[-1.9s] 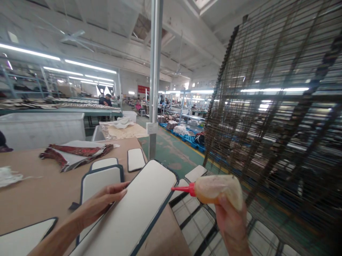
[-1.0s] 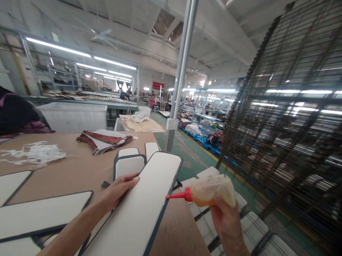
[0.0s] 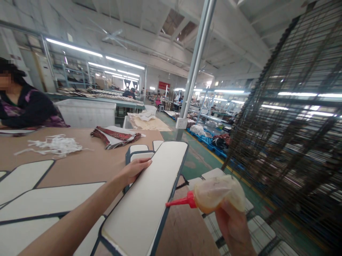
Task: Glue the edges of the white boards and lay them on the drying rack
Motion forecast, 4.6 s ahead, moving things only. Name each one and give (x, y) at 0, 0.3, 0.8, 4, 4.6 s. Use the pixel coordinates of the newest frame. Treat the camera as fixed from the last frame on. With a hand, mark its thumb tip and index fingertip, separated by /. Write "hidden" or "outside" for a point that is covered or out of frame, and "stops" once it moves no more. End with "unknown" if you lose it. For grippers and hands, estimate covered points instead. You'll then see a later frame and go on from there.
glue squeeze bottle with red nozzle: (214, 195) (213, 199) (211, 207) hidden (217, 206)
white board with dark trim: (148, 196) (149, 193) (150, 183) (166, 187) (175, 190)
left hand: (156, 163)/(158, 161) (156, 160)/(158, 158) (154, 156)/(154, 153) (165, 171)/(166, 160) (177, 173)/(174, 161)
right hand: (223, 195)/(221, 179) (221, 200)/(223, 177) (218, 210)/(218, 184) unknown

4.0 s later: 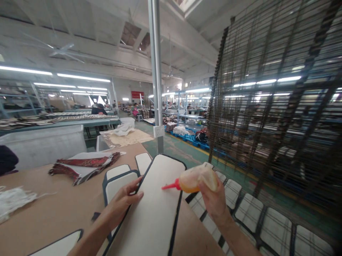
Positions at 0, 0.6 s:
white board with dark trim: (151, 210) (162, 209)
left hand: (146, 192)/(147, 177) (159, 189)/(157, 175)

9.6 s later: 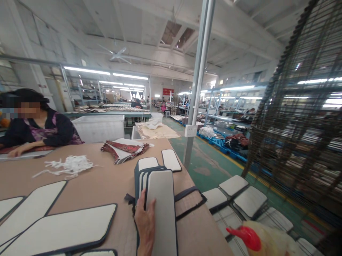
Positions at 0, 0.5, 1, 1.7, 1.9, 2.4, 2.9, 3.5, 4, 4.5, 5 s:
white board with dark trim: (161, 212) (190, 203) stops

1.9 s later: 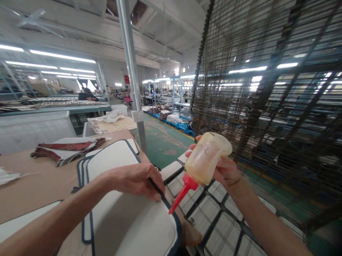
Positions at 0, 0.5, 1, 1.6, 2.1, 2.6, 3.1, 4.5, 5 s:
glue squeeze bottle with red nozzle: (205, 159) (193, 157) (187, 156) (187, 157) (188, 157) (192, 159) (194, 157) (187, 168) (187, 168)
white board with dark trim: (130, 210) (127, 208) (125, 204) (124, 204) (124, 204) (113, 197) (98, 198) (89, 213) (92, 211)
left hand: (163, 203)/(165, 205) (159, 204)/(164, 205) (157, 197)/(161, 201) (157, 197)/(161, 201) (155, 194)/(160, 197) (148, 182)/(148, 188) (139, 173)/(137, 180) (130, 171)/(128, 179) (128, 167)/(128, 176)
right hand: (215, 158)/(200, 139) (202, 153)/(190, 142) (193, 151)/(185, 142) (193, 153)/(185, 146) (195, 154)/(186, 146) (198, 156)/(191, 146) (200, 156)/(197, 141) (190, 167)/(186, 152) (190, 167)/(187, 150)

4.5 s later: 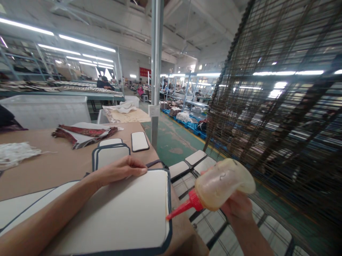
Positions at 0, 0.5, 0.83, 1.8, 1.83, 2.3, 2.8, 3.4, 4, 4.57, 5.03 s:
glue squeeze bottle with red nozzle: (220, 185) (222, 186) (224, 184) (208, 186) (208, 187) (216, 153) (219, 165) (222, 166) (215, 166) (211, 167) (206, 164)
white board with dark trim: (107, 217) (108, 213) (112, 207) (128, 188) (129, 188) (118, 203) (119, 202) (119, 201) (122, 194) (128, 189) (131, 187)
left hand: (150, 173)/(148, 182) (147, 167)/(146, 176) (145, 163)/(142, 173) (142, 158)/(141, 161) (142, 157)/(141, 160) (145, 166)/(143, 169) unknown
right hand: (228, 186)/(217, 163) (230, 187)/(220, 162) (232, 187)/(224, 164) (220, 186)/(219, 168) (222, 185)/(218, 167) (226, 154)/(220, 135) (229, 166)/(219, 145) (233, 168)/(224, 146) (224, 168)/(222, 147) (218, 168)/(222, 155) (211, 164)/(219, 154)

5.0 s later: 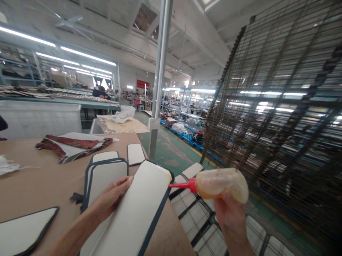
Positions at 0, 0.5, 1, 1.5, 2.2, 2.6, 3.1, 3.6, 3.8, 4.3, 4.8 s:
glue squeeze bottle with red nozzle: (216, 185) (208, 187) (200, 191) (195, 196) (192, 204) (192, 208) (192, 214) (192, 217) (193, 217) (203, 225) (205, 192)
white board with dark trim: (134, 213) (131, 216) (123, 221) (119, 222) (120, 220) (122, 214) (125, 205) (126, 197) (125, 193) (131, 181) hidden
left hand: (138, 179)/(137, 184) (131, 182)/(128, 190) (131, 182)/(129, 186) (135, 171)/(131, 176) (135, 161)/(137, 165) (134, 158)/(136, 161) (133, 152)/(135, 155) (129, 150)/(132, 153) (127, 149)/(130, 152) (119, 150)/(123, 151) unknown
right hand: (223, 186)/(228, 173) (216, 188)/(222, 177) (209, 193)/(212, 181) (202, 197)/(204, 182) (200, 208)/(203, 181) (199, 210)/(199, 181) (200, 218)/(199, 190) (198, 222)/(200, 190) (201, 223)/(203, 190) (209, 230)/(220, 204) (211, 196)/(205, 190)

